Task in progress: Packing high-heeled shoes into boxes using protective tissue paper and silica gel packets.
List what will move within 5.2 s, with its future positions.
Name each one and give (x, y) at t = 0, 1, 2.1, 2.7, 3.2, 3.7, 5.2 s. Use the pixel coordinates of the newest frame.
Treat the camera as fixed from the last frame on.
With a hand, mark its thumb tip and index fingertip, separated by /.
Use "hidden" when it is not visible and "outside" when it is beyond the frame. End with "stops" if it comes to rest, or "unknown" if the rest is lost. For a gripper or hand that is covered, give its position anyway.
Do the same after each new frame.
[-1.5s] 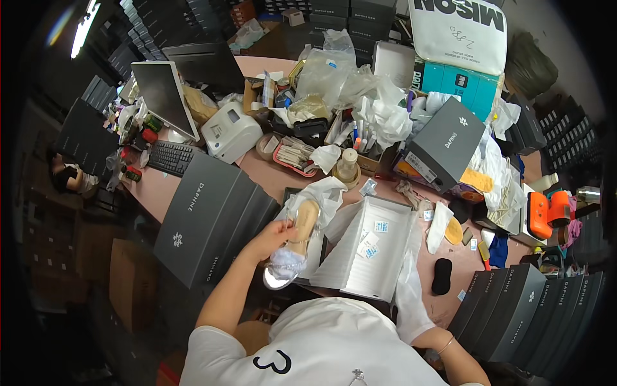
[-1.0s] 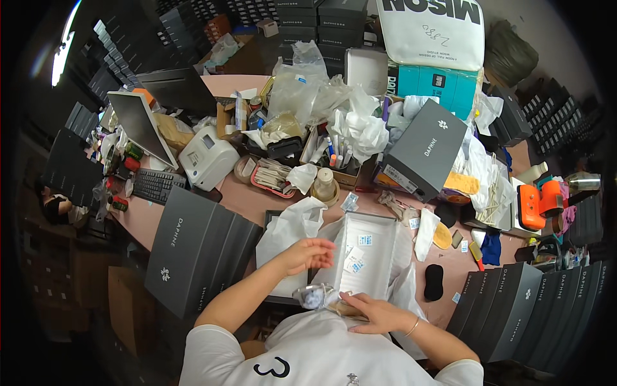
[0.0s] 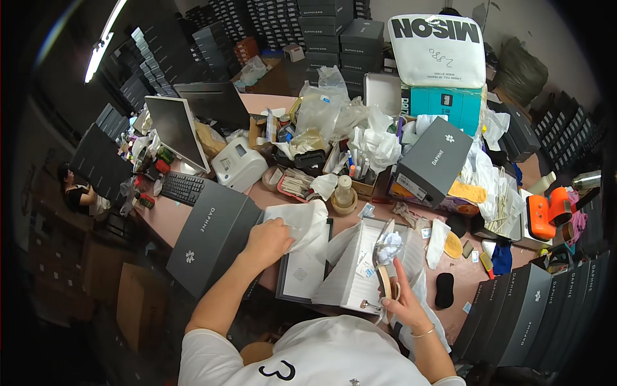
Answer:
silver high-heeled sandal: (387, 262) (360, 278) hidden hidden hidden hidden hidden
white tissue shoe bag: (299, 225) (322, 249) (368, 237) (383, 256) hidden hidden hidden
shoe wrapped in white tissue bag: (424, 309) (424, 309) (424, 309) (424, 309) (417, 325) (395, 308) hidden
gray Daphne shoebox lid: (305, 265) (305, 265) (305, 265) (305, 265) (305, 265) (305, 265) (305, 253)
white ribbed liner sheet: (342, 265) (342, 265) (342, 265) (352, 259) (384, 265) (396, 256) (367, 266)
left hand: (288, 238)/(284, 231) (328, 281)/(340, 257) (353, 281)/(348, 267) (350, 306)/(352, 299) (363, 290)/(365, 275) (377, 288)/(386, 291) (324, 285)/(317, 279)
right hand: (383, 300)/(394, 261) (380, 279)/(351, 279) (395, 287)/(383, 262) (345, 284)/(353, 271) (434, 360)/(457, 339) (414, 303)/(413, 284) (355, 277)/(369, 253)

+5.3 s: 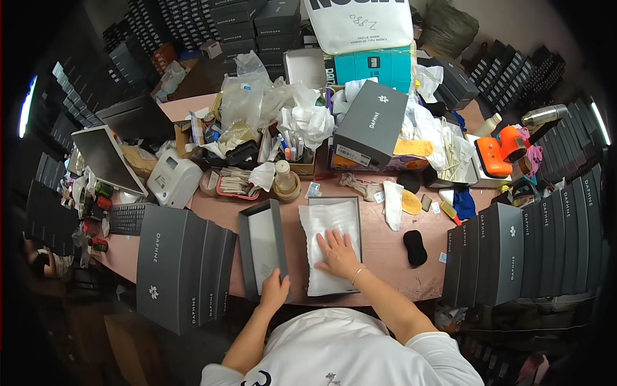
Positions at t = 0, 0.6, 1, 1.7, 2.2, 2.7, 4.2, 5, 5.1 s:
gray Daphne shoebox lid: (263, 251) (336, 244) (342, 245) (531, 241) stops
white ribbed liner sheet: (330, 246) (299, 222) hidden hidden hidden hidden hidden hidden hidden
gray Daphne shoebox lid: (159, 266) (159, 266) (159, 266) (155, 269) (309, 265) (320, 257) (241, 257) stops
gray shoebox base: hidden hidden hidden hidden (307, 270) (322, 252) stops
white ribbed liner sheet: hidden hidden hidden hidden hidden (358, 251) (317, 250) (276, 248) (267, 251)
white tissue shoe bag: hidden hidden hidden hidden hidden hidden (360, 223) (393, 235) (393, 235)
left hand: (287, 280)/(280, 277) (318, 265)/(306, 253) (316, 254)/(324, 251) (148, 262)/(128, 253) (290, 283)/(282, 271) (268, 264)/(278, 260) (327, 281)/(318, 266) (287, 305)/(297, 308) (287, 282)/(292, 277)
right hand: (319, 262)/(323, 234) (355, 242)/(360, 235) (360, 260)/(373, 236) (381, 324)/(376, 304) (325, 284)/(329, 273) (337, 291)/(333, 291) (362, 236)/(364, 218) (283, 286)/(274, 272) (283, 290)/(275, 276)

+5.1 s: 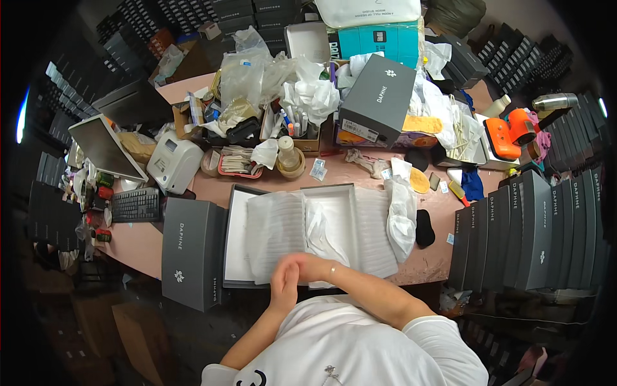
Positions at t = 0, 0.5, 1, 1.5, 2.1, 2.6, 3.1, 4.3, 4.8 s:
silver high-heeled sandal: hidden hidden hidden (382, 249) (355, 271) (311, 235) (310, 288) (317, 308) (316, 305)
white tissue shoe bag: (323, 232) (321, 233) (312, 234) (309, 230) (347, 209) stops
black polishing sponge: (424, 229) (424, 229) (424, 229) (424, 229) (424, 229) (424, 229) (424, 229) (348, 272) (351, 267)
left hand: (292, 263)/(298, 258) (303, 228)/(292, 212) (261, 223)/(282, 213) (239, 198)/(257, 189) (357, 241)/(377, 257) (310, 228)/(314, 212) (318, 250)/(325, 224) (341, 285)/(346, 276) (341, 288)/(347, 276)
right hand: (288, 271)/(280, 257) (341, 263)/(338, 247) (322, 279)/(311, 261) (393, 251)/(385, 237) (385, 239)/(376, 231) (336, 264)/(344, 231) (356, 265)/(343, 261) (360, 289)/(356, 285) (358, 278)/(351, 274)

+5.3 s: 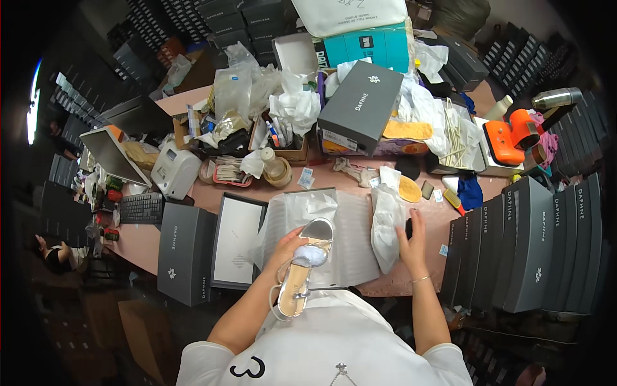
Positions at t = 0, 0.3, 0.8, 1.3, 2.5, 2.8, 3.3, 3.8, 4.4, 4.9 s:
silver high-heeled sandal: (303, 268) (318, 270) (312, 272) (315, 270) (323, 233) (323, 232) (324, 229) stops
silver high-heeled sandal: hidden hidden hidden hidden hidden hidden hidden (310, 274) (324, 257) (297, 237)
white tissue shoe bag: (387, 227) (387, 227) (387, 227) (387, 227) (392, 218) (324, 202) (313, 233) (307, 272) (247, 231) (247, 231)
left hand: (308, 241)/(311, 228) (317, 249)/(315, 224) (311, 258)/(311, 234) (315, 254)/(307, 242) (328, 251)/(323, 225) (303, 232)/(322, 225) (272, 246)/(286, 236) (269, 258)/(273, 251) (308, 237)/(330, 247) (292, 248)/(305, 233)
right hand: (395, 233)/(406, 214) (326, 264)/(324, 234) (324, 256)/(322, 236) (326, 255)/(333, 239) (385, 240)/(400, 216) (349, 248)/(365, 220) (357, 243)/(358, 237) (354, 255)/(334, 258) (358, 228)/(348, 232) (342, 265)/(334, 251)

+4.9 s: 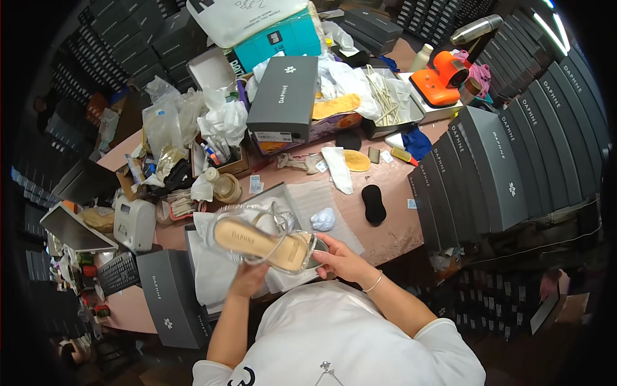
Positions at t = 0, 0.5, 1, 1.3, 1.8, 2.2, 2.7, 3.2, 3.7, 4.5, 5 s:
silver high-heeled sandal: (263, 242) (290, 294) (286, 308) (285, 312) (288, 310) (299, 306) (297, 302) (296, 305) (256, 260) (282, 265) (289, 267)
pale blue paper stuffing wad: (323, 219) (323, 219) (323, 219) (323, 219) (323, 219) (323, 219) (326, 212) (312, 238) (322, 237) (279, 268) (288, 277)
black polishing sponge: (373, 205) (370, 200) (313, 260) (298, 266) (309, 273) (320, 240) (373, 212) stops
left hand: (263, 255)/(270, 236) (305, 260)/(307, 246) (301, 276)/(301, 261) (301, 289)/(302, 266) (303, 287)/(305, 267) (316, 285)/(315, 265) (299, 281)/(303, 260) (304, 272)/(297, 253) (268, 261)/(259, 241) (271, 250)/(290, 246) (272, 250)/(293, 250)
right hand: (316, 252)/(304, 243) (363, 212)/(371, 193) (328, 275)/(318, 263) (310, 279)/(303, 274) (319, 281)/(311, 276) (329, 247)/(323, 241) (336, 213)/(326, 199) (315, 250)/(308, 233) (311, 250)/(313, 234) (301, 292)/(286, 268) (308, 279)/(295, 273)

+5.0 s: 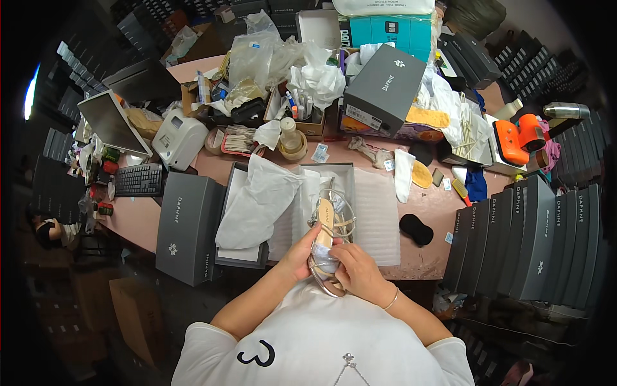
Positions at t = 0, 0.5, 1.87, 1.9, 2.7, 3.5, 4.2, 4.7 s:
silver high-heeled sandal: (327, 245) (331, 247) (340, 240) (339, 240) (346, 248) (373, 213) (365, 218) (331, 186)
white tissue shoe bag: (256, 204) (256, 204) (256, 204) (256, 204) (256, 204) (258, 209) (313, 196) (313, 196)
pale blue paper stuffing wad: (324, 255) (327, 271) (332, 261) (331, 263) (336, 266) hidden hidden hidden
left hand: (317, 222)/(336, 231) (322, 226)/(341, 234) (341, 213)/(341, 201) (338, 209)/(339, 200) (343, 233)/(350, 222) (262, 169)/(252, 181) (314, 229)/(328, 230) (328, 168)/(334, 167)
right hand: (340, 265)/(333, 254) (321, 283)/(325, 264) (366, 249)/(371, 239) (364, 254)/(369, 242) (375, 236)/(378, 225) (385, 229)/(357, 226) (372, 229)/(348, 231) (408, 241)/(413, 222)

